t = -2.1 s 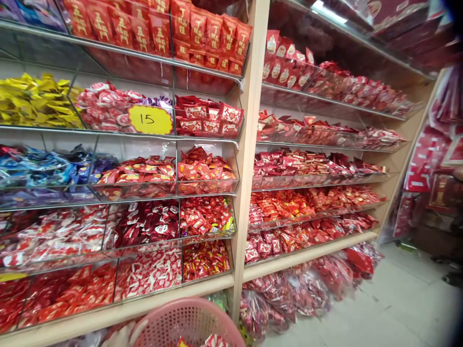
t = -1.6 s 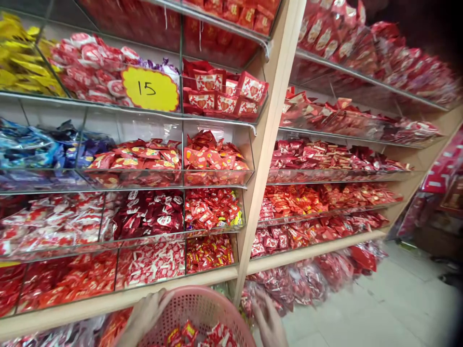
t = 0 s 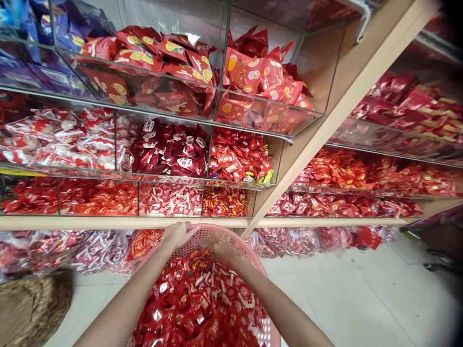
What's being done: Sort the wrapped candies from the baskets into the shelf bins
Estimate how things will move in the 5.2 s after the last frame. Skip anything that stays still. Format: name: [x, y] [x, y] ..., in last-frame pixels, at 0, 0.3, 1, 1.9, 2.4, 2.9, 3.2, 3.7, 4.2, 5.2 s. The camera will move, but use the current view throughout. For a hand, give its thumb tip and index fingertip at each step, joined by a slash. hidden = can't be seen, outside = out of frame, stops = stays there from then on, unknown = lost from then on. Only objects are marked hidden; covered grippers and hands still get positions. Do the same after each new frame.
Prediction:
small bunch of red and gold wrapped candies: hidden hidden hidden hidden [218, 225] [230, 207] [232, 205] [232, 199] [234, 200] hidden

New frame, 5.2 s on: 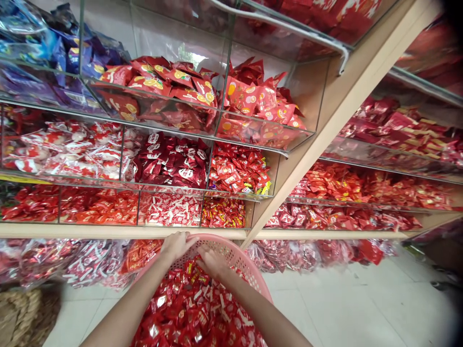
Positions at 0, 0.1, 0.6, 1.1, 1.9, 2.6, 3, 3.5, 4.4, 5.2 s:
right hand: [199, 262]/[196, 255] [197, 262]/[198, 253] [228, 219]/[230, 215] [230, 215]/[230, 217] [232, 209]/[235, 209] [216, 215]/[224, 213] [226, 215]/[230, 217] [199, 274]/[200, 261] [199, 260]/[200, 261] [215, 222]/[217, 214]

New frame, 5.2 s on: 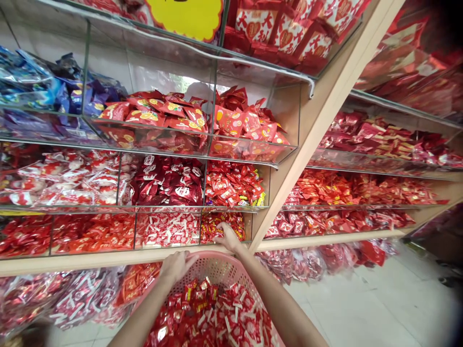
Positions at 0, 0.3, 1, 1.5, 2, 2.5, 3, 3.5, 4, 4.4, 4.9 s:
left hand: [198, 255]/[189, 258] [197, 255]/[190, 256] [190, 260]/[184, 260] [208, 262]/[200, 258] [210, 262]/[201, 259] [192, 260]/[186, 259] stops
right hand: [215, 239]/[216, 230] [216, 237]/[218, 226] [220, 229]/[223, 224] [227, 229]/[228, 226] [223, 289]/[219, 280] [205, 286]/[201, 276] [204, 281]/[204, 272] [230, 232]/[235, 227] [226, 244]/[231, 231] [229, 240]/[232, 232] [226, 242]/[228, 233]

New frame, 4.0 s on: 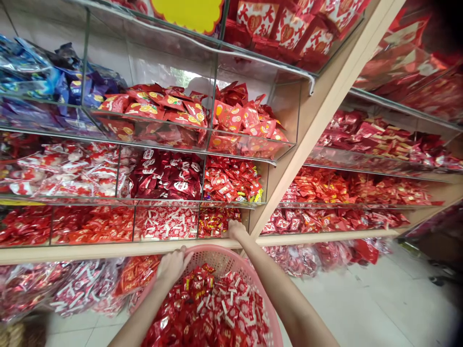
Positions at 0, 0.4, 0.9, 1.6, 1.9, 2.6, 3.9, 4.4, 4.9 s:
right hand: [223, 238]/[228, 227] [226, 235]/[229, 227] [222, 237]/[225, 228] [225, 235]/[224, 229] [225, 235]/[225, 228] [224, 232]/[226, 227] [227, 229]/[229, 228] [218, 287]/[219, 253] [250, 285]/[262, 232]

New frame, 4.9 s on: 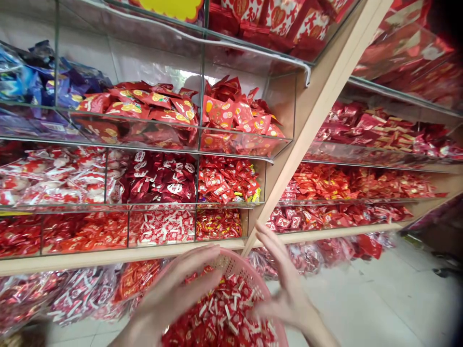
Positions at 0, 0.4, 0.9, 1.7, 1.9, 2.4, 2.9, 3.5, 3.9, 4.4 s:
handful of red and gold wrapped candies: hidden hidden hidden [231, 220] [233, 235] [214, 269] [212, 272] [209, 266] [203, 266] [219, 272]
right hand: [248, 293]/[259, 235] [214, 228]/[215, 214] [210, 225]/[209, 217] [233, 214]/[232, 215] [235, 227]/[235, 229] [209, 275]/[210, 269] [207, 279]/[206, 273] [208, 272]/[204, 267] [201, 270]/[200, 263] [216, 276]/[216, 266]

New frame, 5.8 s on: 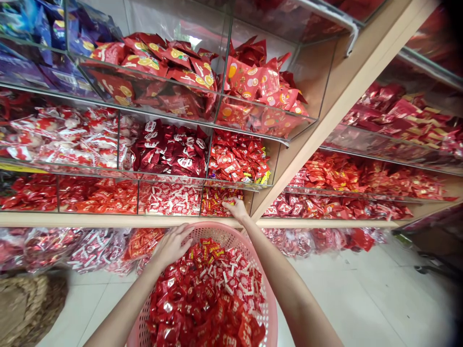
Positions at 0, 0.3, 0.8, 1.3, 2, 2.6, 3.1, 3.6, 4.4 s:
right hand: [221, 202]/[225, 202] [219, 225]/[221, 223] [214, 244]/[211, 243] [207, 236]/[206, 234] [207, 207]/[213, 199] [213, 209]/[212, 202] [221, 196]/[222, 195] [223, 196]/[227, 200] unknown

